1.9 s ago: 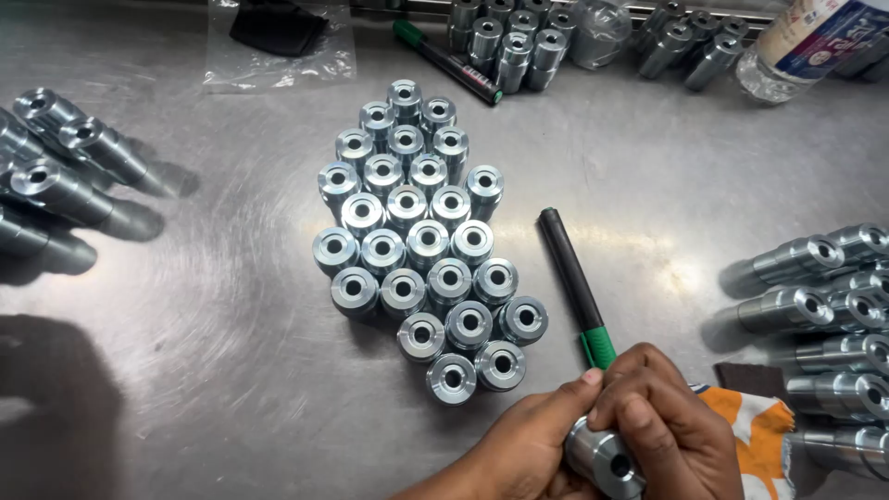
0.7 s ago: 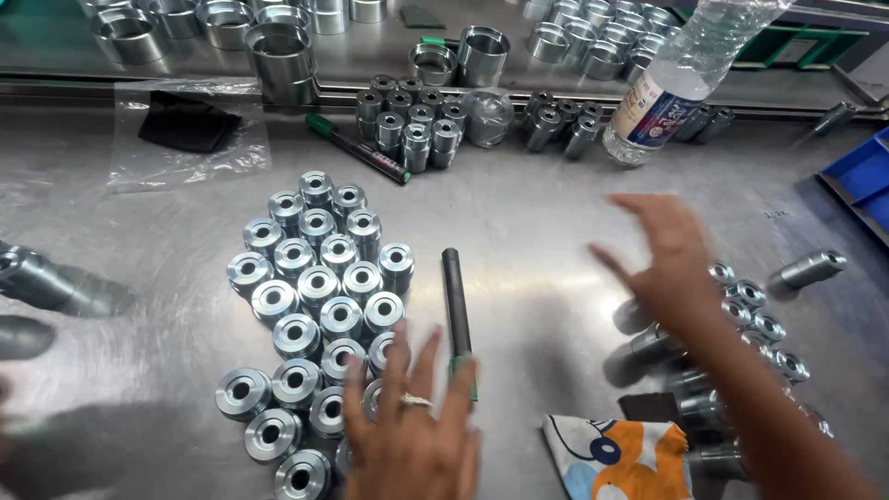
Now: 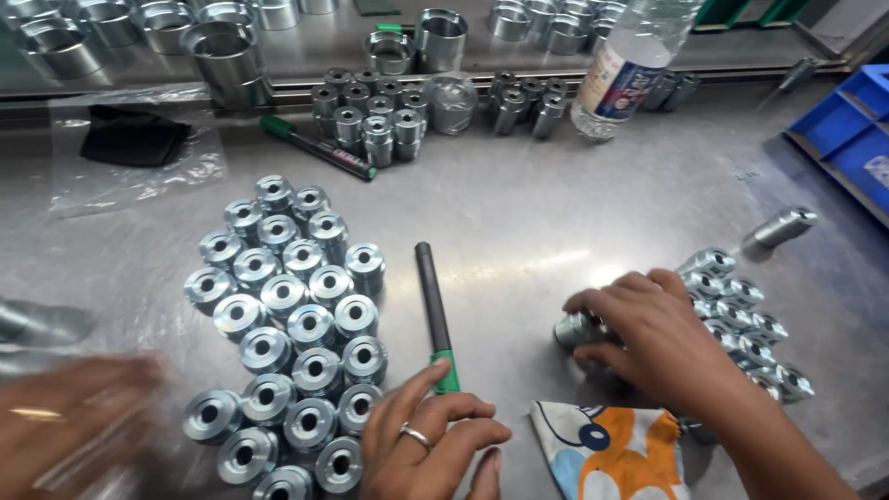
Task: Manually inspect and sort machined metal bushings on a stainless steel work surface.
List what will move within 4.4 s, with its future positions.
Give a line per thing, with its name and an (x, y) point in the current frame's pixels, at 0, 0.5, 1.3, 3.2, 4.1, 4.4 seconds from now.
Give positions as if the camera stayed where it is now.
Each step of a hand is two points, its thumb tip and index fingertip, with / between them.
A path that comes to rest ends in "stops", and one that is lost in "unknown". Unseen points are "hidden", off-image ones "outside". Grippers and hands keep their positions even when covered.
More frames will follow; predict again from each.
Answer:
steel bushing: (583, 329) (502, 465) (503, 474) hidden hidden (381, 381)
steel bushing: (628, 317) (628, 317) (628, 317) hidden (511, 393) (534, 424)
left hand: (489, 450)/(491, 437) (506, 445)/(502, 427) (517, 478)/(510, 459) unknown
right hand: (575, 357)/(573, 307) (529, 400)/(493, 425) (601, 339)/(619, 304) unknown

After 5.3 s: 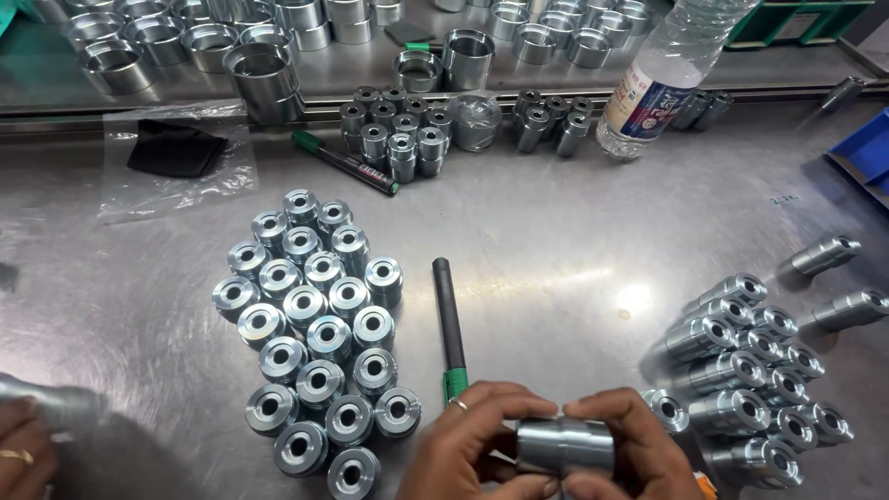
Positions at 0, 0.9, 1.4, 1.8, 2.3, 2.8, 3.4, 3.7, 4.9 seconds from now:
steel bushing: (661, 411) (646, 416) (638, 411) (630, 414) stops
left hand: (550, 476)/(547, 415) (466, 447)/(453, 386) (454, 401)/(457, 367) (452, 435)/(437, 366) (452, 445)/(433, 378) (451, 441)/(433, 380) (452, 439)/(433, 378) (453, 441)/(434, 380) (266, 210)/(337, 179)
right hand: (580, 469)/(576, 411) (616, 443)/(628, 386) (606, 438)/(625, 385) (604, 437)/(622, 383) (605, 435)/(624, 385) (603, 432)/(623, 384) (606, 431)/(626, 384) (606, 430)/(626, 382) (605, 431)/(619, 382)

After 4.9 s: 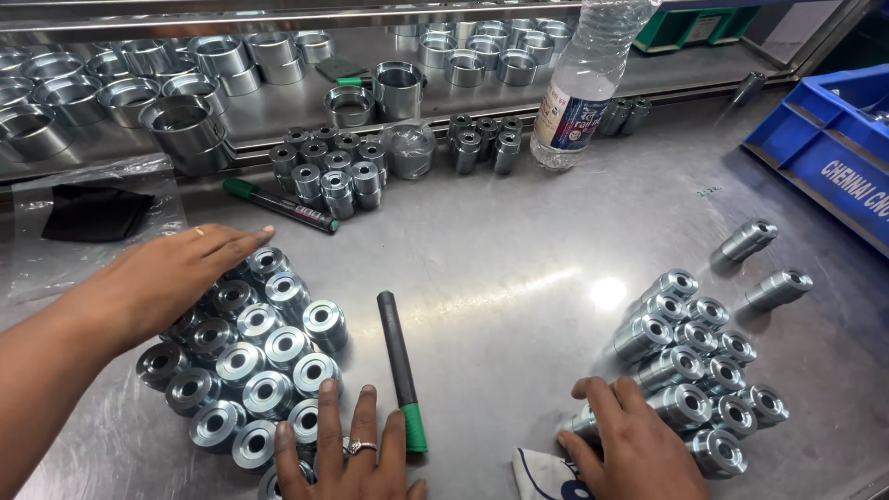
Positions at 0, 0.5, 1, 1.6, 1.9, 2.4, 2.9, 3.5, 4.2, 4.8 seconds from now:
left hand: (196, 270)/(269, 228) (139, 367)/(197, 314) (406, 468)/(380, 424) (475, 491)/(476, 476) (478, 493)/(484, 479) stops
right hand: (567, 441)/(576, 389) (570, 445)/(581, 396) (567, 440)/(578, 393) (558, 422)/(568, 392) stops

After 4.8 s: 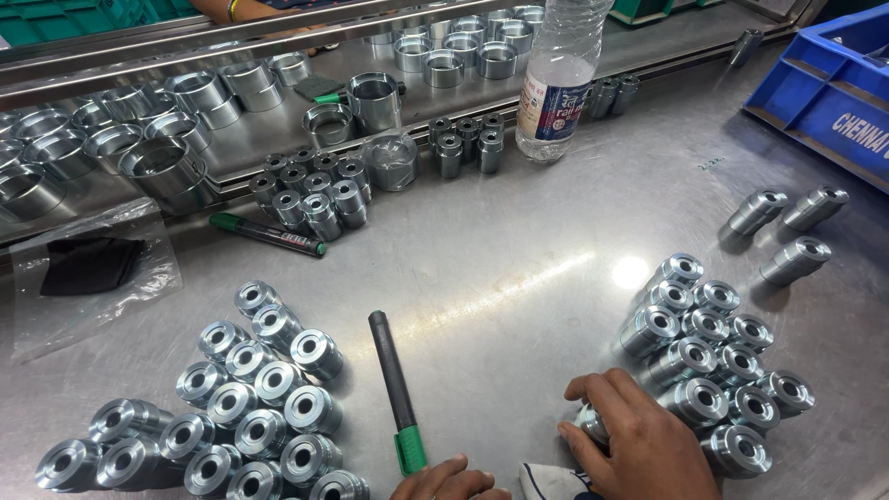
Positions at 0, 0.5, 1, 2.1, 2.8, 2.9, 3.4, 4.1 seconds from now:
steel bushing: (590, 419) (594, 430) (598, 442) outside hidden hidden hidden outside
steel bushing: (674, 274) (674, 274) (674, 274) (674, 274) (683, 276) (683, 276) (534, 437) outside
orange and white patterned cloth: (553, 483) (553, 483) (553, 483) (553, 483) (553, 483) (553, 483) outside outside
right hand: (569, 435)/(573, 395) (803, 171)/(787, 151) (614, 412)/(586, 405) outside/(554, 476) (680, 244)/(682, 255) (681, 243)/(679, 260) (552, 454)/(526, 412) (548, 461)/outside

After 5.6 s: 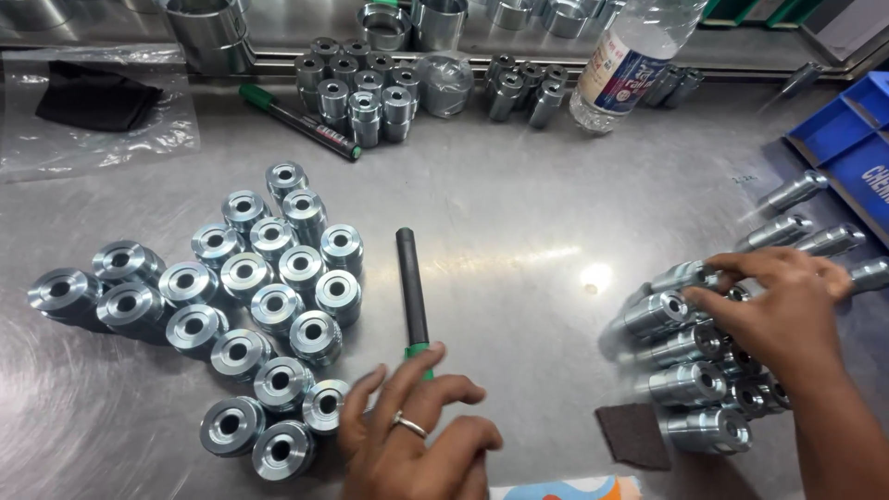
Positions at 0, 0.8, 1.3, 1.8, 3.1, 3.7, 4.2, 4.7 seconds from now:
steel bushing: (681, 282) (488, 487) (487, 473) (489, 479) (502, 499) (501, 497) outside outside
left hand: (471, 448)/(482, 448) outside/(509, 473) outside/(490, 459) outside/(492, 467) outside/(490, 467) stops
right hand: (692, 299)/(715, 266) outside/(511, 468) outside/(503, 459) outside/(505, 458) outside/(524, 472) outside/(517, 472) outside/(525, 470) outside/(527, 477)

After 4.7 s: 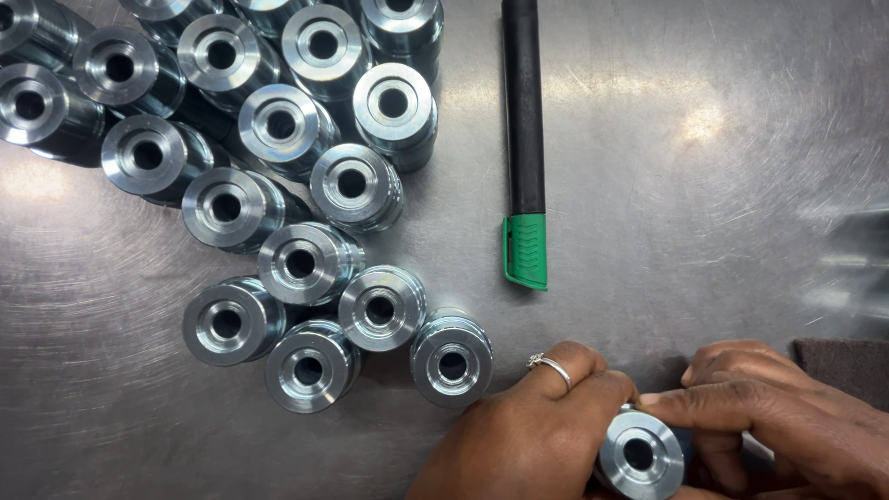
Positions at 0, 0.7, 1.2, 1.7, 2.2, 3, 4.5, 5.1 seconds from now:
steel bushing: (639, 454) (623, 463) outside hidden hidden hidden hidden hidden
steel bushing: outside outside outside outside (762, 378) outside (462, 245) (462, 245)
left hand: (642, 454)/(625, 397) (637, 482)/(627, 382) unknown
right hand: (690, 483)/(652, 403) (631, 457)/(646, 417) outside outside (843, 458)/(781, 377) outside/(819, 464) (767, 376)/(667, 427) outside/(773, 412)

